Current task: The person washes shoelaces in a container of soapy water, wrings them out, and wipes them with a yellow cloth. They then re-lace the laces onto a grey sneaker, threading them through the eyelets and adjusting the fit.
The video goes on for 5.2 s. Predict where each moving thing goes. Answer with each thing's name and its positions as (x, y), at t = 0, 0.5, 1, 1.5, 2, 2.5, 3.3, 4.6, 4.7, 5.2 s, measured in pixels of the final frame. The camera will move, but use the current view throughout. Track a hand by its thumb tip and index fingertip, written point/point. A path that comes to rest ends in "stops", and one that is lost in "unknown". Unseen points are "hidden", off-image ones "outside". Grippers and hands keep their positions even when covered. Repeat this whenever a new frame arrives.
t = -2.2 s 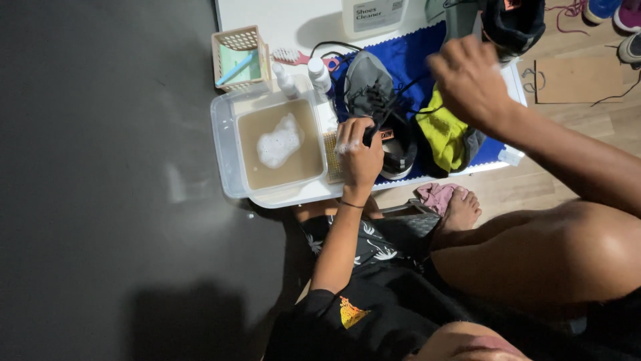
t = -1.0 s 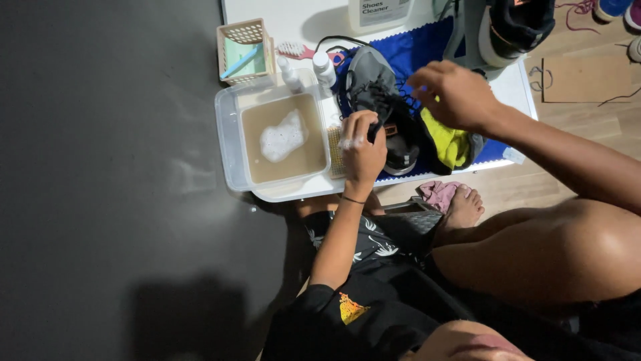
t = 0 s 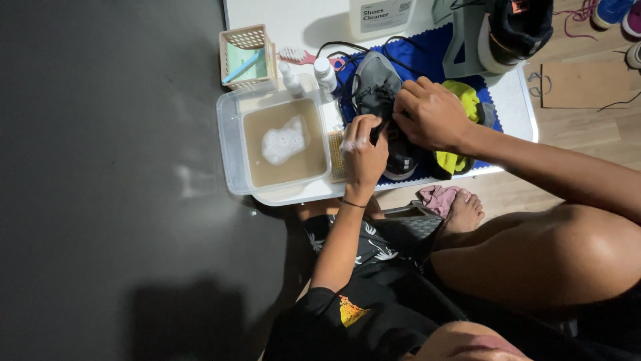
grey and black sneaker: (385, 113) (383, 113) (387, 116) (385, 114) (387, 119) (388, 121) (386, 124) stops
black shoelace: (386, 96) (383, 98) (389, 103) (391, 108) (396, 112) (396, 110) (406, 112) (417, 116) (419, 113) (425, 106)
right hand: (394, 113)/(406, 111) (393, 129)/(397, 120) (404, 113)/(404, 114) (405, 121)/(406, 123) (412, 117)/(412, 128) (419, 110)/(414, 119) (436, 105)/(430, 120) (464, 110)/(452, 120) (473, 98)/(464, 114) (506, 74)/(493, 91)

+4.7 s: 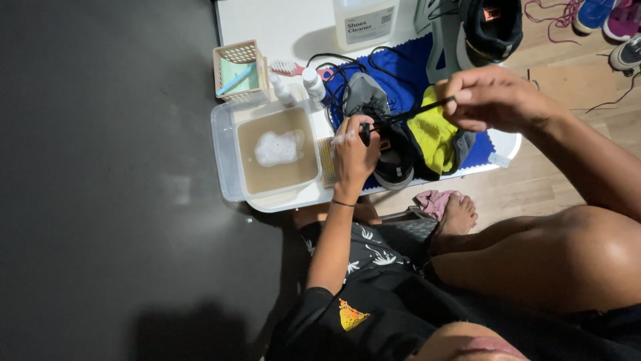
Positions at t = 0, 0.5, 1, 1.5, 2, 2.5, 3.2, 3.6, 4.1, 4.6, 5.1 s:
black shoelace: (407, 114) (412, 107) (404, 106) (376, 110) (382, 112) (383, 112) (382, 111) (384, 112) (388, 121) stops
left hand: (373, 134)/(371, 123) (374, 129)/(371, 123) (373, 126)/(378, 115) (381, 127)/(376, 127) (385, 121)/(385, 116) (382, 115)/(377, 105) (390, 117)/(387, 112) (384, 121)/(381, 125) (395, 120)/(389, 119) (395, 120)/(390, 121) (398, 120)/(389, 115)
right hand: (458, 98)/(450, 114) (488, 74)/(476, 91) (445, 96)/(445, 86) (392, 132)/(396, 120) (403, 116)/(404, 119) stops

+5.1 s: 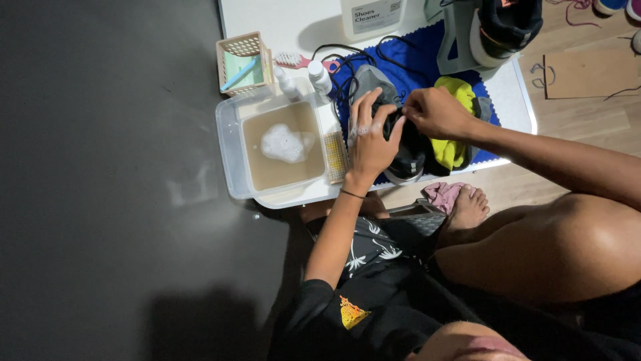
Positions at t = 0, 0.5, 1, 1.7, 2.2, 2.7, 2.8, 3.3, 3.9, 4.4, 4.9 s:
black shoelace: (392, 117) (387, 116) (391, 114) (387, 105) (385, 114) (393, 118) (388, 120) (392, 125) (373, 132) (348, 126) (346, 86)
left hand: (403, 115)/(394, 110) (389, 117)/(387, 118) (394, 116)/(387, 110) (398, 113)/(397, 102) (390, 115)/(389, 114) (398, 114)/(393, 115) (397, 113)/(390, 116) (399, 109)/(394, 110) (380, 118)/(382, 116) (364, 166)/(337, 131) (387, 120)/(376, 96)

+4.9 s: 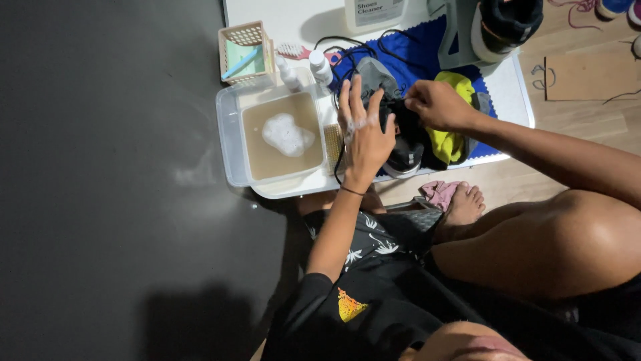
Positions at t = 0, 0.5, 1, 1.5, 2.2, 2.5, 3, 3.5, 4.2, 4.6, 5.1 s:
black shoelace: (351, 80) (380, 94) (393, 93) (396, 95) (398, 97) (397, 101) (394, 99) (397, 95) stops
left hand: (391, 116)/(381, 91) (384, 114)/(389, 103) (395, 103)/(394, 100) (394, 96)/(392, 90) (395, 95)/(393, 91) (399, 104)/(391, 106) (382, 98)/(383, 98) (396, 106)/(397, 100) (405, 95)/(395, 96) (392, 105)/(393, 100) (392, 98)/(398, 89)

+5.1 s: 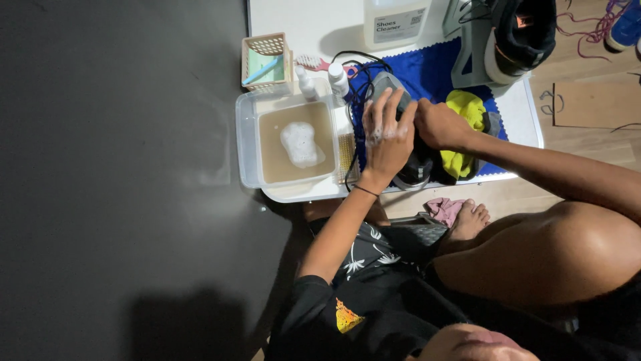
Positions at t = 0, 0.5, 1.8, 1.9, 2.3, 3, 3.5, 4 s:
grey and black sneaker: (408, 128) (407, 130) (403, 129) (404, 129) (405, 128) (400, 130) (395, 134) (394, 132)
black shoelace: (413, 107) (410, 111) (407, 111) (408, 111) (409, 116) (395, 116) (384, 119) (386, 115)
left hand: (406, 111)/(413, 102) (404, 117)/(404, 114) (407, 118)/(404, 114) (406, 117)/(404, 114) (402, 126)/(398, 118) (399, 129)/(388, 99) (377, 133)/(375, 132) (384, 133)/(381, 124)
right hand: (416, 116)/(425, 116) (414, 120)/(418, 119) (413, 118)/(417, 118) (412, 118)/(416, 119) (416, 119)/(419, 121) (414, 119)/(417, 119) (417, 123)/(418, 107) (398, 125)/(398, 121)

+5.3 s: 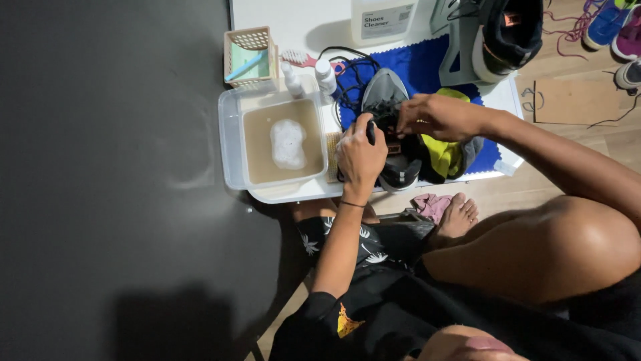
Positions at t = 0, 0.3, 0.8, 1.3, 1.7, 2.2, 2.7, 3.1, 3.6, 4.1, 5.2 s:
black shoelace: (389, 113) (390, 114) (392, 114) (382, 112) (386, 117) (401, 117) (377, 112) (409, 118) (389, 107) (393, 105) (401, 108)
left hand: (369, 125)/(370, 116) (372, 126)/(374, 116) (374, 126)/(373, 117) (375, 129)/(373, 115) (371, 132)/(370, 118) (373, 133)/(368, 117) (374, 126)/(368, 113) (374, 126)/(374, 113) (375, 126)/(386, 111) (386, 123)/(396, 112) (401, 112)/(400, 107)
right hand: (403, 130)/(405, 136) (405, 127)/(400, 130) (411, 129)/(415, 137) (388, 131)/(388, 121) (394, 155)/(401, 160) (415, 101)/(405, 89) (403, 141)/(399, 144) (428, 116)/(437, 122) (404, 124)/(416, 112) (416, 121)/(414, 119) (412, 116)/(413, 113)

